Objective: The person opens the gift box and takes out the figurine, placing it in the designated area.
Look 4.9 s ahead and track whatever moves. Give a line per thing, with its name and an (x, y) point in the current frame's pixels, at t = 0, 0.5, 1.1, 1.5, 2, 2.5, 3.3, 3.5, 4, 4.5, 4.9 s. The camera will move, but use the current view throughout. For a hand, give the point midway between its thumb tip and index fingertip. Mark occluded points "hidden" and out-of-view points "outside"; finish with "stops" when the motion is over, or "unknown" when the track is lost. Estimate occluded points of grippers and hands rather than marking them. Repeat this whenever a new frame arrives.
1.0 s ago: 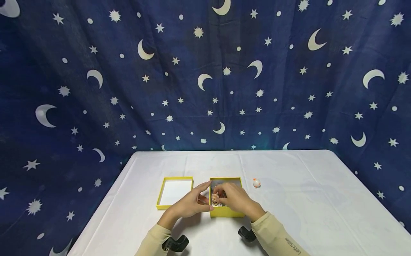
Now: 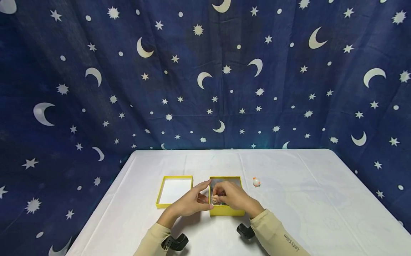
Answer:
small peach-colored figurine: (215, 199) (217, 190) (224, 186) (231, 178) (236, 173) (241, 170) (242, 167) (242, 165) (248, 166) (255, 169) (259, 171)
right hand: (216, 200) (214, 187) (223, 185) (229, 177) (236, 170) (242, 163) (240, 169) (242, 166) (248, 167) (255, 170) (260, 172)

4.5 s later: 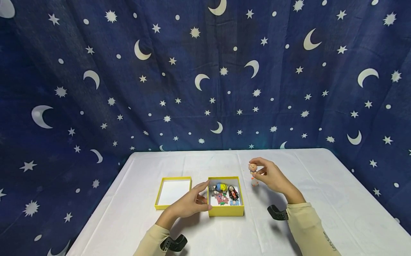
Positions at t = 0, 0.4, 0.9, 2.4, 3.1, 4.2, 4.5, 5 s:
small peach-colored figurine: (253, 169) (257, 171) (261, 173) (265, 178) (265, 181) stops
right hand: (253, 170) (258, 172) (262, 174) (266, 178) (266, 181) (265, 177) (264, 175) (256, 175)

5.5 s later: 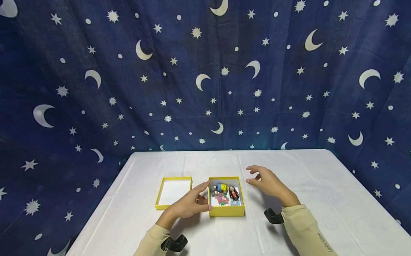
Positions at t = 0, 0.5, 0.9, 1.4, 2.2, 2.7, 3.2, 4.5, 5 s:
black-haired figurine in red and black: (234, 193) (234, 193) (234, 193) (234, 193) (234, 193) (233, 190) (233, 183) (249, 165) (261, 161)
right hand: (248, 176) (237, 183) (234, 191) (234, 194) (235, 197) (234, 194) (234, 185) (250, 164) (261, 161)

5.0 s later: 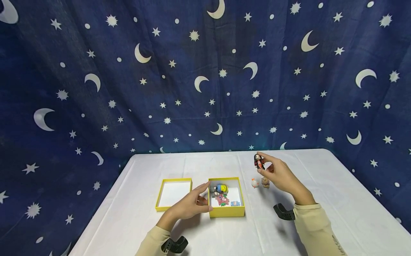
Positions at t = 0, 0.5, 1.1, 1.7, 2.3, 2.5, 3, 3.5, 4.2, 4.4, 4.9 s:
black-haired figurine in red and black: (259, 161) (270, 160) (276, 166) (276, 176) (276, 180) stops
right hand: (260, 161) (270, 160) (276, 167) (277, 176) (277, 181) (278, 181) (277, 182) (278, 177) (270, 172) (266, 172) (255, 174)

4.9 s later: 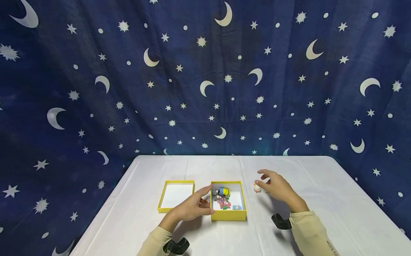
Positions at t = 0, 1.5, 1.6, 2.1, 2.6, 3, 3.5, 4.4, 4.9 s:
right hand: (258, 178) (233, 190) (233, 191) (231, 193) (231, 194) (231, 194) (231, 195) (227, 196) (227, 198)

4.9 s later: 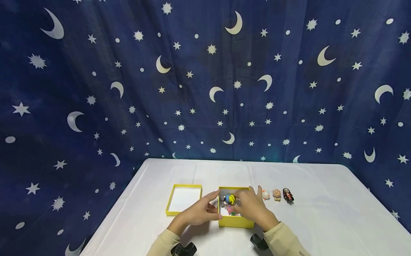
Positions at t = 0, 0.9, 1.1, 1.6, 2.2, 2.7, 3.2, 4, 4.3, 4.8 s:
yellow and blue Minion figurine: (230, 200) (229, 201) (229, 201) (227, 208) (226, 210) (227, 210) (229, 202) (244, 187) (250, 184) (261, 178)
right hand: (234, 204) (232, 206) (231, 205) (228, 208) (225, 209) (228, 212) (232, 202) (248, 187) (253, 186) (263, 176)

